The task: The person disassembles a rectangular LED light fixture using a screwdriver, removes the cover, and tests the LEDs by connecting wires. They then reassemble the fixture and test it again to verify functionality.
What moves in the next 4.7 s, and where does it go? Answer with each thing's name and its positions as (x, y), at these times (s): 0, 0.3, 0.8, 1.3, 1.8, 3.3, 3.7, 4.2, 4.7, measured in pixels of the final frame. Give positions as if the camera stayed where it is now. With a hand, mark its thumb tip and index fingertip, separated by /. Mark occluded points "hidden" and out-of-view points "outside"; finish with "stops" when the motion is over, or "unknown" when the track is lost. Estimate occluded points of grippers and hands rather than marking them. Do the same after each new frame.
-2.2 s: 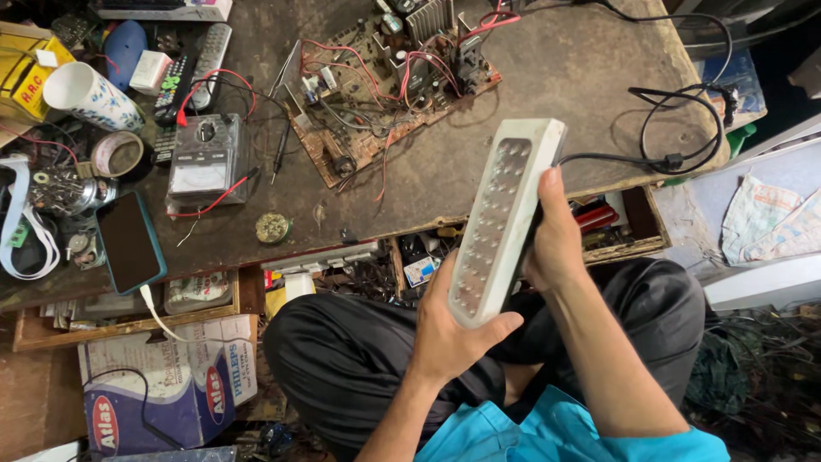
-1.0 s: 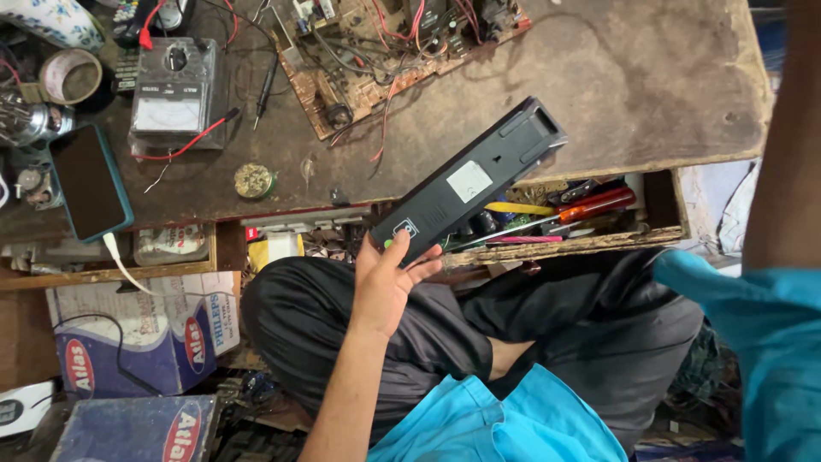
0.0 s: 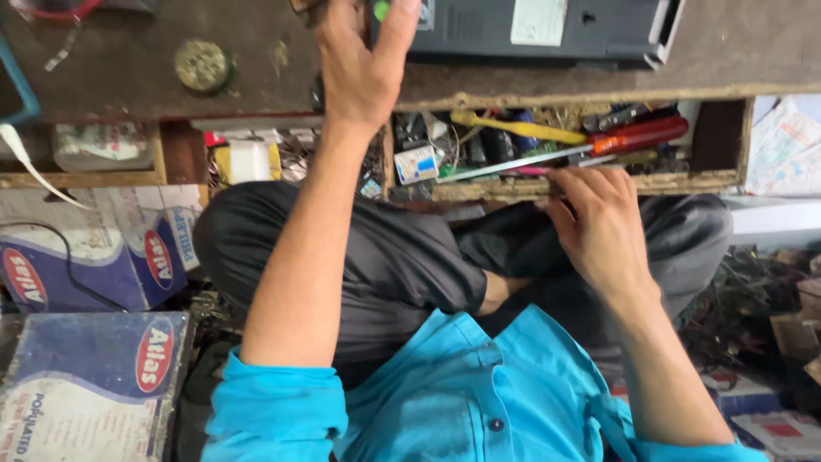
rectangular LED light fixture: (526, 22) (527, 49) (532, 34) (530, 36) (534, 25) (529, 8) stops
long red-handled screwdriver: (600, 145) (600, 145) (581, 183) (608, 158) (665, 159) (680, 156) (670, 165) (659, 174) (659, 174)
green-handled screwdriver: (472, 181) (472, 181) (472, 181) (472, 181) (472, 181) (475, 176) (536, 112) (490, 191) (490, 191)
pink striped stick: (529, 171) (529, 171) (529, 171) (529, 171) (529, 171) (533, 161) (549, 131) (582, 161) (582, 161)
left hand: outside/(394, 6) (400, 8)/(377, 36) (420, 4)/(400, 19) (424, 8)/(404, 23) outside/(403, 11) outside outside outside (410, 1)/outside
right hand: (544, 204)/(551, 170) (556, 242)/(560, 210) (614, 208)/(599, 174) (632, 150)/(639, 143) (553, 191)/(553, 178) (530, 174)/(564, 157) (567, 129)/(592, 118) (809, 194)/(792, 197) (593, 199)/(646, 197)

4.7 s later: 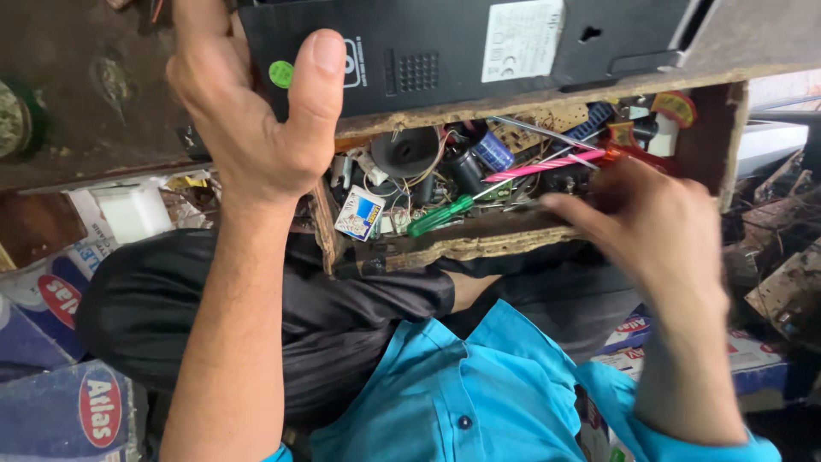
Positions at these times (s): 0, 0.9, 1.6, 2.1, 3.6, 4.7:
rectangular LED light fixture: (481, 46) (482, 60) (481, 64) stops
long red-handled screwdriver: (618, 155) (608, 162) (618, 138) (620, 120) stops
left hand: (323, 54)/outside (329, 47)/(288, 18) (321, 51)/(290, 31) (327, 48)/(287, 34) (322, 64)/(271, 3) (331, 51)/(283, 8)
right hand: (554, 206)/(604, 196) (590, 228)/(614, 180) (557, 275)/(628, 137) (613, 218)/(622, 164) (650, 187)/(639, 165) (591, 167)/(599, 150)

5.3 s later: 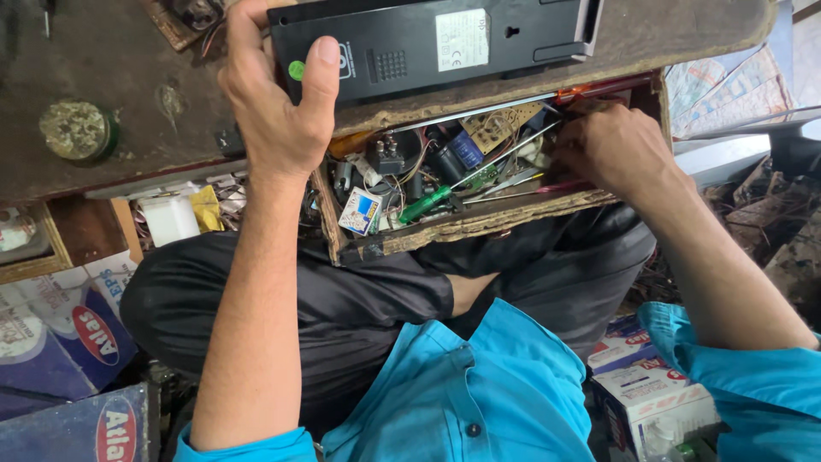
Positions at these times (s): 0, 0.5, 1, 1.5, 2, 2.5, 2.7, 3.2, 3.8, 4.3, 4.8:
rectangular LED light fixture: (436, 45) (439, 45) (444, 40) (496, 26) (506, 17) outside outside outside (518, 6) (509, 9) outside
small thin yellow screwdriver: hidden (547, 143) (599, 134) (532, 169) (483, 120) (580, 136) (531, 148) (486, 132) (495, 151) (493, 146) (499, 145)
left hand: (329, 42)/(297, 14) (327, 46)/(295, 20) (338, 58)/outside (435, 116)/(361, 22) (430, 125)/(370, 12) (446, 98)/(404, 2) (442, 102)/(414, 9) (445, 101)/(400, 9) (457, 127)/(429, 38) stops
right hand: (560, 157)/(562, 144) (545, 153)/(550, 143) (631, 165)/(639, 146) (545, 182)/(534, 174) (494, 130)/(484, 131) (597, 144)/(584, 135) (577, 133)/(538, 122) (492, 141)/(495, 124) (532, 133)/(490, 179) (513, 137)/(496, 187) (514, 130)/(528, 104)

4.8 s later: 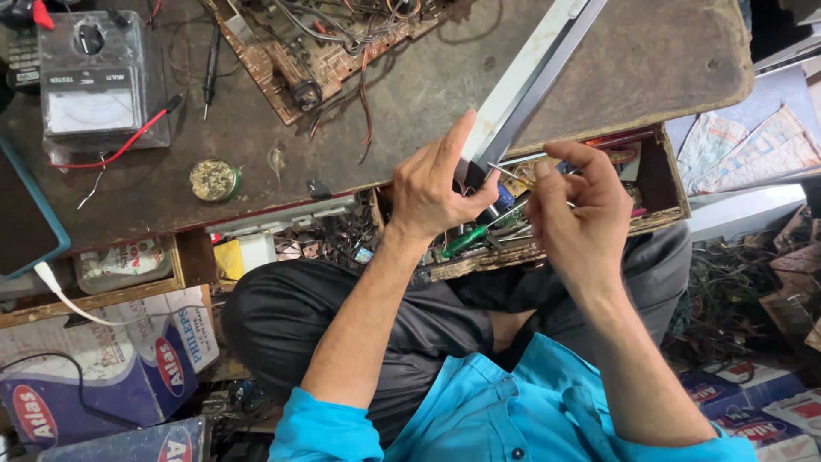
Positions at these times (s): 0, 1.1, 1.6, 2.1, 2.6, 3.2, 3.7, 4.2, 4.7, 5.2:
small thin yellow screwdriver: (529, 184) (519, 174) (514, 170) (517, 171) (515, 173) (522, 172) (527, 173) (533, 177) (519, 175) (510, 176)
right hand: (540, 172)/(549, 153) (535, 171)/(544, 135) (506, 166)/(518, 145) (510, 161)/(521, 136) (528, 162)/(526, 156) (514, 172)/(526, 152) (521, 176)/(533, 156) (526, 177)/(537, 160) (513, 174)/(522, 164) (515, 183)/(525, 177)

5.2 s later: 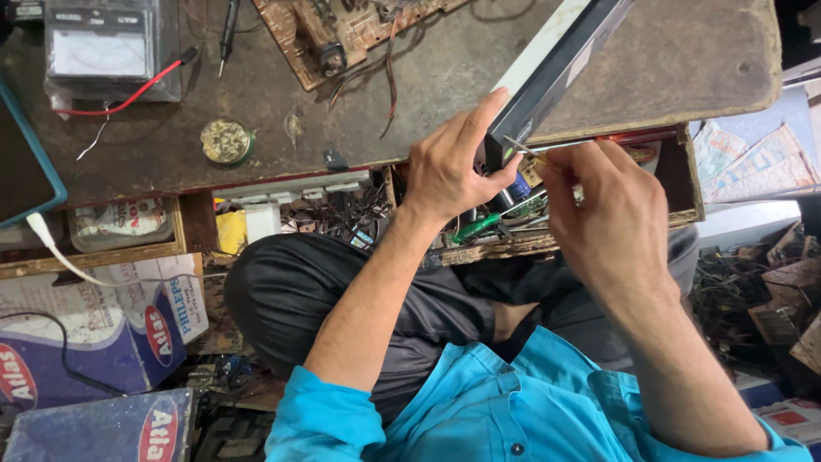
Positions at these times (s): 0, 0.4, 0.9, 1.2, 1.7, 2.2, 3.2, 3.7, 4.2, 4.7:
rectangular LED light fixture: (559, 69) (568, 31) (550, 62) (548, 62) (549, 60) (548, 60) (571, 59) (565, 66) (566, 68) (582, 26)
small thin yellow screwdriver: (539, 158) (534, 143) (554, 132) (555, 133) (555, 136) (552, 144) (541, 172) (539, 173) (535, 174) (595, 172)
left hand: (516, 155)/(499, 86) (525, 148)/(505, 82) (527, 147)/(515, 78) (525, 153)/(517, 80) (525, 151)/(516, 79) (522, 151)/(513, 87) (520, 161)/(500, 91) (518, 166)/(502, 93) (517, 161)/(505, 99) (546, 76)/(513, 49)
right hand: (544, 166)/(554, 160) (550, 147)/(563, 153) (560, 141)/(575, 140) (559, 146)/(571, 145) (565, 159)/(583, 145) (563, 156)/(574, 171) (546, 182)/(563, 177) (540, 182)/(550, 175) (551, 177)/(542, 195) (593, 182)/(603, 167)

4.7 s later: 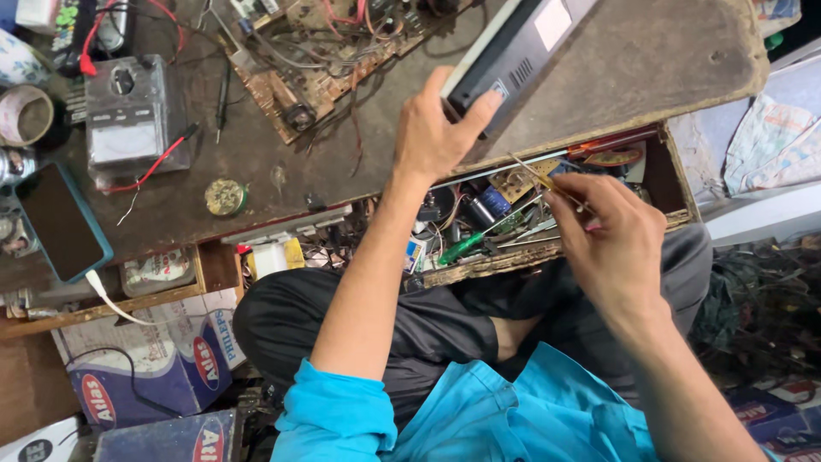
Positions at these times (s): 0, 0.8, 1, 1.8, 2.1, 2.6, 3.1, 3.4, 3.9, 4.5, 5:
rectangular LED light fixture: (526, 46) (522, 53) (521, 52) (513, 74) (527, 196) (507, 246) (529, 249) (539, 253) (540, 257) (542, 251) (554, 247)
small thin yellow screwdriver: (552, 185) (500, 129) (493, 128) (573, 145) (547, 193) (538, 272) (579, 196) (611, 149) (613, 156) (597, 162) (727, 101)
left hand: (496, 99)/(470, 76) (485, 91)/(467, 63) (484, 90)/(467, 64) (481, 145)/(464, 136) (528, 299)/(504, 269) (511, 213)/(515, 183) (543, 222)/(536, 189) (569, 233)/(562, 189) (569, 235)/(564, 187) (576, 228)/(579, 171) (581, 231)/(579, 176)
right hand: (551, 195)/(559, 179) (529, 153)/(515, 123) (525, 147)/(519, 127) (587, 152)/(587, 147) (566, 208)/(545, 201) (549, 263)/(533, 266) (606, 211)/(606, 186) (624, 174)/(640, 147) (577, 185)/(577, 154) (599, 155)/(595, 135) (714, 134)/(706, 111)

